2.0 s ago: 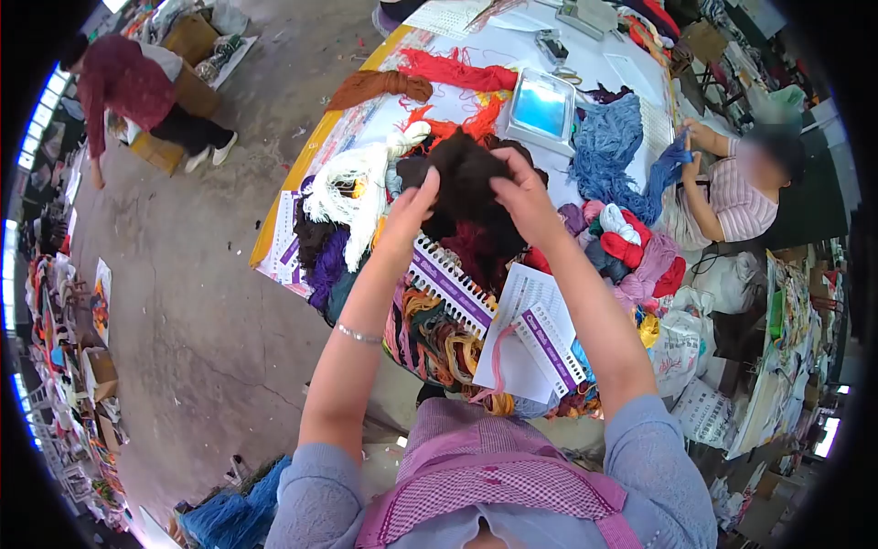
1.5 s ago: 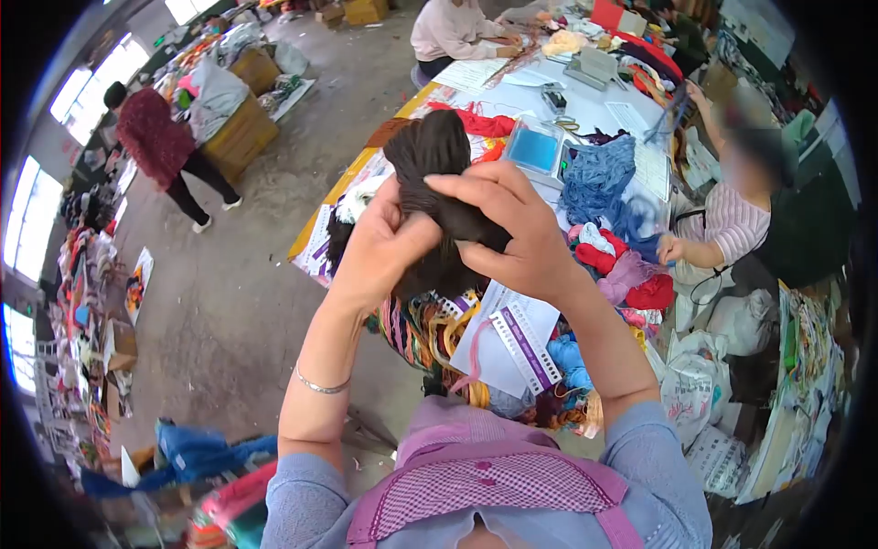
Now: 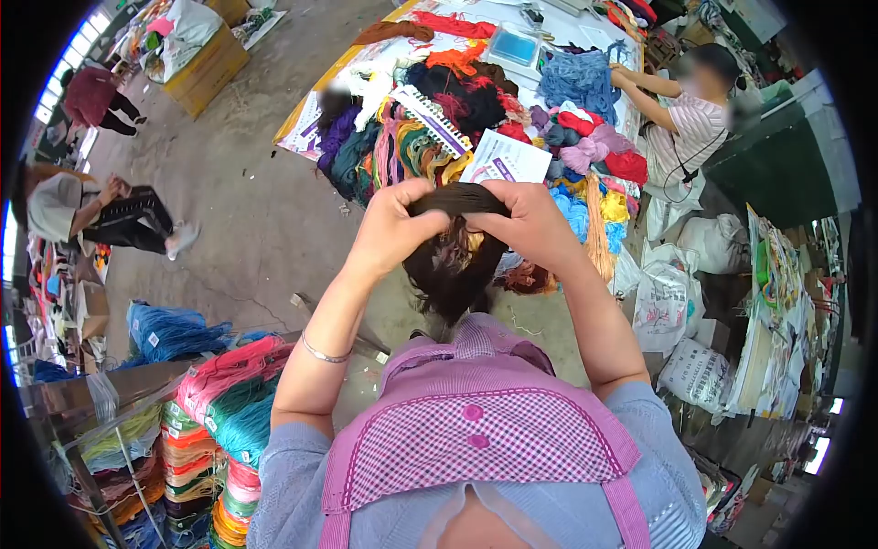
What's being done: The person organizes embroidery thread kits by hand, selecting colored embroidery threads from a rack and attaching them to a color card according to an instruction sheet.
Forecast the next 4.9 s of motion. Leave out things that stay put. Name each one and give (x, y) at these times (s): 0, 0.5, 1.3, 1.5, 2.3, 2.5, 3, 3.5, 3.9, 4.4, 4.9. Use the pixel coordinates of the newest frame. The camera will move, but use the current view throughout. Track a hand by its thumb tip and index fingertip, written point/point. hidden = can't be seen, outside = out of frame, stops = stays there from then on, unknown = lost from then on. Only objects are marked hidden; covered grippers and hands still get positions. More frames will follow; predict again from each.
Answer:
dark brown thread skein: (457, 206) (443, 209) (439, 210) (427, 207) (472, 263) (451, 258) (436, 241) (413, 243) (411, 244) (413, 248) (395, 244)
left hand: (447, 221)/(451, 211) (457, 234)/(452, 221) (438, 218)/(448, 216) (421, 210)/(427, 212) (470, 296)/(500, 244) (406, 194)/(485, 185) (454, 229)/(490, 224) (460, 247)/(462, 239) (452, 244)/(460, 236) (441, 230)/(472, 225) (438, 232)/(447, 234)
right hand: (469, 220)/(464, 220) (458, 215)/(453, 208) (449, 265)/(441, 245) (465, 244)/(459, 244) (483, 267)/(463, 271) (484, 285)/(482, 260) (494, 254)/(478, 243) (469, 270)/(471, 261) (465, 270)/(468, 261) (463, 255)/(452, 254) (468, 251)/(456, 247)

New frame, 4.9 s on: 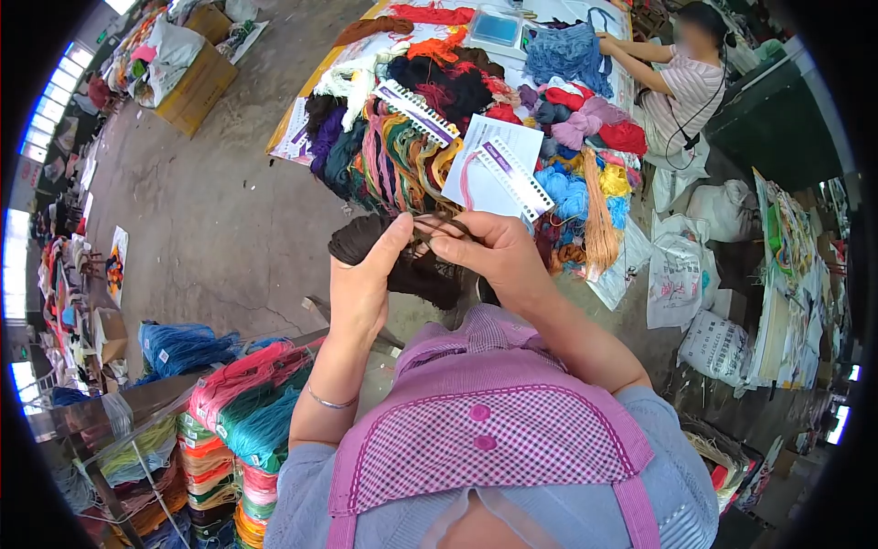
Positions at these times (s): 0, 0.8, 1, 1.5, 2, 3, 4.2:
dark brown thread skein: (364, 242) (366, 244) (389, 260) (364, 245) (375, 252) (393, 261) (397, 252)
left hand: (405, 225)/(416, 226) (406, 230)/(417, 220) (396, 220)/(417, 212) (397, 231)/(407, 223) (422, 237)/(435, 228) (375, 218)/(415, 207) (354, 233)/(427, 214)
right hand: (438, 240)/(428, 237) (439, 238)/(432, 234) (445, 222)/(435, 227) (434, 249)/(419, 233) (442, 242)/(428, 237) (459, 216)/(442, 220) (423, 251)/(417, 247)

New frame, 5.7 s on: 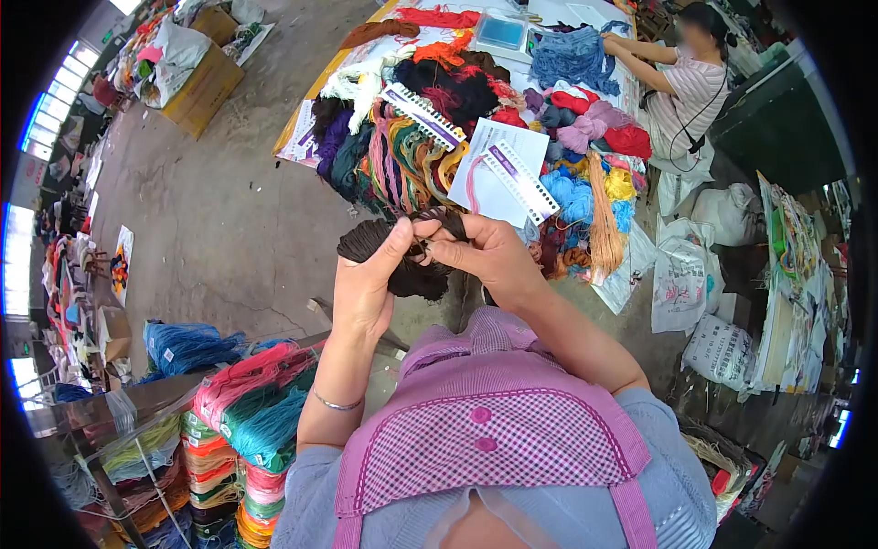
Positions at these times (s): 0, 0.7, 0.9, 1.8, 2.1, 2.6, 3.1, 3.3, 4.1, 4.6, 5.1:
dark brown thread skein: (373, 243) (277, 263) (264, 253) (450, 264) (445, 224) (447, 225) (328, 37) (431, 76) stops
thin bunch of dark brown strands: hidden (695, 219) (695, 276) hidden hidden hidden (628, 281) (645, 235) (549, 185) (543, 188) (539, 189)
purple and white card with pink thread: (519, 180) (519, 180) (519, 180) (519, 180) (519, 180) (519, 180) (519, 180) (519, 180) (516, 218) stops
left hand: (411, 230)/(422, 224) (192, 238)/(194, 250) (234, 201)/(259, 214) (527, 299)/(523, 186) (452, 255)/(455, 223) (349, 153)/(350, 168) (442, 14)/(433, 1) (489, 125)/(482, 129) (498, 187)/(499, 186) (492, 187)/(495, 188) (475, 184)/(478, 188)
right hand: (435, 248)/(422, 240) (756, 223)/(750, 233) (759, 227)/(750, 204) (492, 246)/(438, 272) (474, 270)/(462, 251) (557, 223)/(545, 247) (666, 273)/(670, 280) (659, 228)/(661, 231) (504, 180)/(507, 180) (501, 189)/(502, 184) (501, 189)/(503, 183)

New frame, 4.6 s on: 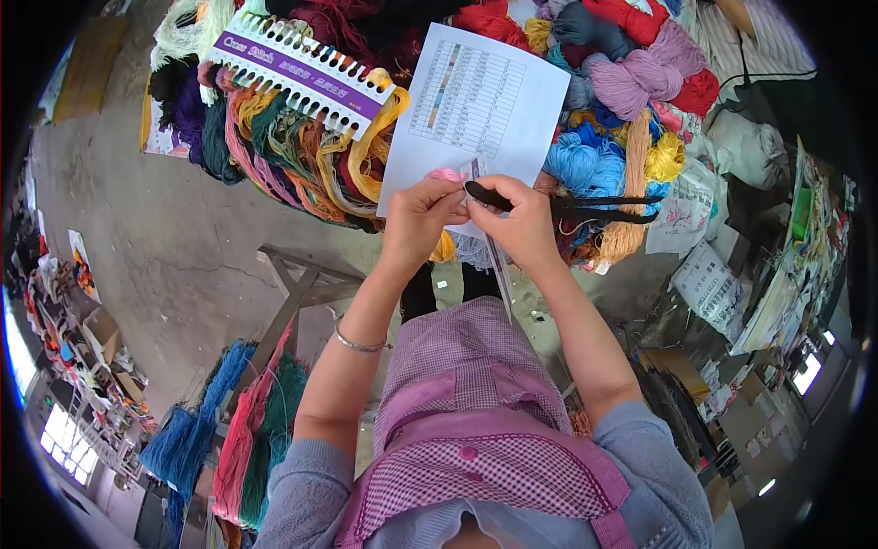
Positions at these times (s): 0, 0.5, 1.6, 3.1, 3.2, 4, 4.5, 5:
thin bunch of dark brown strands: (556, 206) (548, 198) (450, 240) (494, 283) (491, 262) (544, 313) hidden hidden
purple and white card with pink thread: (492, 247) (488, 241) (539, 305) (567, 324) (565, 312) (608, 354) (618, 405) (574, 518)
white printed instruction sheet: (476, 124) (476, 124) (476, 124) (476, 124) (476, 124) (528, 145) (688, 462) (636, 512)
left hand: (458, 193)/(464, 189) (425, 182)/(432, 184) (351, 265)/(390, 244) (449, 299)/(454, 287) (442, 273)/(451, 258) (491, 106)/(483, 103) (657, 501)/(691, 467) (652, 530)/(665, 519)
right hand: (474, 204)/(477, 187) (475, 195)/(480, 174) (539, 222)/(529, 211) (578, 243)/(568, 227) (572, 230)/(561, 216) (613, 343)/(615, 326) (635, 428)/(639, 413) (623, 525)/(621, 515)

